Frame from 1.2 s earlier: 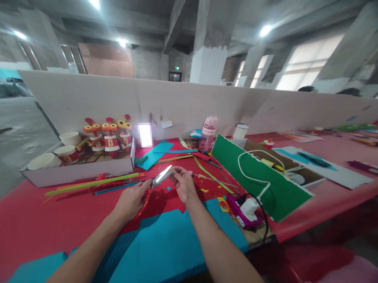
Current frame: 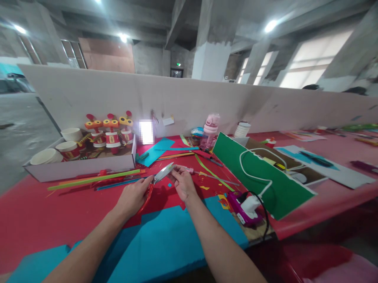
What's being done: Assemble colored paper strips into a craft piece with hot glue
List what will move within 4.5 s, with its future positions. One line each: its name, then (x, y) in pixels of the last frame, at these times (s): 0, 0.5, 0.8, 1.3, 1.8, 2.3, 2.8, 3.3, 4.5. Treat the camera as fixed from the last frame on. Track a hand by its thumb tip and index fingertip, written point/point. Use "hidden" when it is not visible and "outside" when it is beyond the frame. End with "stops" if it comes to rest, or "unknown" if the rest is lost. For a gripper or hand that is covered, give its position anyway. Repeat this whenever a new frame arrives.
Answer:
large scissors with red and yellow handles: (152, 182) (153, 182) (152, 183) (152, 182) (153, 182) (153, 183) (153, 183) (148, 178) (144, 178)
small orange paper piece: (172, 167) (173, 168) (173, 168) (172, 169) (173, 169) (173, 170) (173, 169) (169, 170) (155, 182)
right hand: (171, 170)/(174, 167) (172, 170)/(174, 167) (171, 170)/(174, 167) (171, 170)/(174, 167) (171, 170)/(174, 167) (171, 171)/(174, 168) (171, 170)/(173, 168) (171, 170)/(173, 167) (158, 184)/(155, 181)

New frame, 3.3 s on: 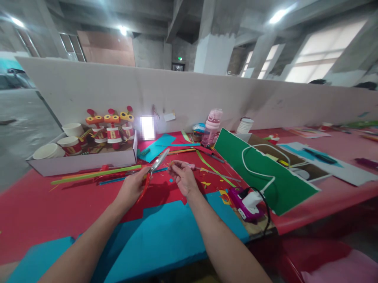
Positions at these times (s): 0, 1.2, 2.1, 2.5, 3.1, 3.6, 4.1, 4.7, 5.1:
large scissors with red and yellow handles: (150, 173) (146, 173) (141, 170) (140, 171) (136, 170) (141, 171) (150, 173) stops
small orange paper piece: (171, 165) (157, 177) (154, 177) (154, 178) (151, 174) (155, 173) (164, 172) (174, 167) (173, 166)
left hand: (150, 180)/(153, 171) (154, 182)/(153, 168) (154, 178)/(151, 166) (154, 178)/(149, 166) (149, 174)/(144, 164) (154, 177)/(150, 165) (149, 183)/(155, 172) stops
right hand: (172, 165)/(175, 163) (159, 179)/(157, 176) (153, 178)/(157, 178) (156, 176)/(155, 178) (160, 174)/(160, 174) (156, 174)/(157, 173) (163, 171)/(167, 170) (170, 166)/(170, 164) (170, 166)/(170, 165)

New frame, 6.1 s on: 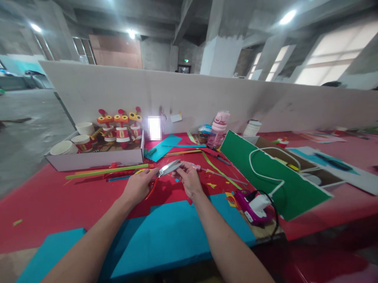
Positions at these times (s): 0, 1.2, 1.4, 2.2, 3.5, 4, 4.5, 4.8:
large scissors with red and yellow handles: (158, 175) (157, 175) (157, 175) (157, 175) (86, 204) (76, 206) stops
small orange paper piece: (179, 167) (179, 167) (179, 167) (179, 167) (178, 164) (169, 169) stops
left hand: (150, 180)/(159, 171) (150, 180)/(158, 171) (150, 180)/(158, 171) (151, 180)/(159, 170) (82, 203)/(94, 197) (140, 177)/(147, 172) (165, 177)/(173, 172) (166, 177)/(172, 172)
right hand: (176, 166)/(176, 167) (176, 167)/(177, 167) (176, 168)/(177, 167) (176, 168)/(177, 167) (178, 166)/(178, 162) (170, 171)/(169, 168) (168, 175)/(169, 174) (169, 174)/(170, 175)

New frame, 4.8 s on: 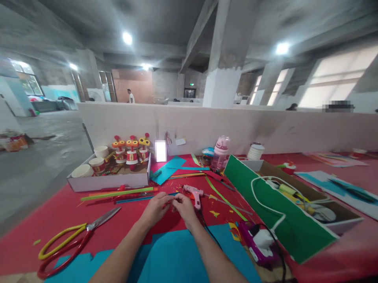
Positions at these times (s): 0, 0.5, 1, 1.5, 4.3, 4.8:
left hand: (170, 203)/(176, 198) (171, 200)/(174, 196) (167, 196)/(169, 195) (170, 200)/(169, 198) unknown
right hand: (172, 201)/(173, 202) (174, 198)/(171, 197) (173, 197)/(173, 192) (173, 198)/(172, 191) outside outside

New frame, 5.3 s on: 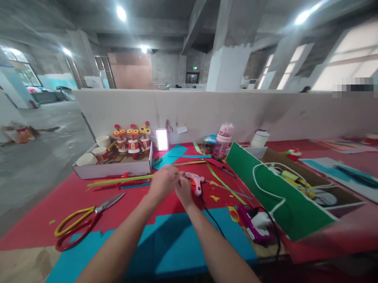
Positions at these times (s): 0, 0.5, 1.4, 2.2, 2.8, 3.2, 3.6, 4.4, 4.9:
long lime green paper strip: (121, 181) (121, 181) (137, 189) (148, 189) (134, 190) (140, 186) (155, 182) (142, 181) (142, 181)
long orange paper strip: (119, 179) (119, 179) (134, 185) (133, 180) (134, 187) (136, 181) (137, 182) (140, 176) (140, 175)
left hand: (173, 171)/(177, 170) (148, 178)/(151, 177) (162, 182)/(162, 183) (151, 176)/(152, 176) (157, 187)/(158, 187) (160, 181)/(161, 184) (155, 180)/(157, 183) (138, 173)/(143, 167) (141, 174)/(145, 170)
right hand: (175, 176)/(170, 179) (175, 177)/(171, 178) (171, 182)/(168, 182) (176, 179)/(173, 178) (176, 178)/(174, 177) (171, 179)/(170, 180) (175, 177)/(175, 180) (195, 185)/(200, 185) (194, 177)/(198, 175)

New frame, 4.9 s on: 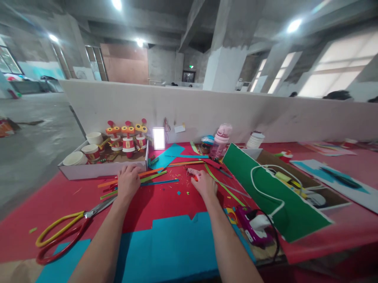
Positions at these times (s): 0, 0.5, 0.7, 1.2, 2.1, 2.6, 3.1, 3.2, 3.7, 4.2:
long lime green paper strip: (139, 183) (135, 185) (135, 185) (135, 185) (135, 185) (135, 185) (135, 185) (135, 185) (135, 185) (132, 187)
wide blue paper strip: (193, 156) (193, 156) (195, 156) hidden hidden (168, 202) (160, 206) (159, 205) (163, 194) (185, 168)
left hand: (137, 174)/(142, 170) (174, 158)/(175, 159) (178, 156)/(180, 157) (172, 164)/(171, 164) (137, 190)/(136, 193) (150, 211)/(152, 206) (153, 208)/(155, 207) (153, 208)/(153, 208) (152, 202)/(153, 206) (149, 176)/(148, 179)
right hand: (192, 178)/(196, 176) (174, 179)/(175, 187) (175, 178)/(176, 186) (182, 176)/(181, 183) (160, 204)/(163, 192) (176, 198)/(173, 195) (160, 209)/(159, 206) (160, 208)/(159, 206) (169, 186)/(168, 195) (183, 173)/(183, 179)

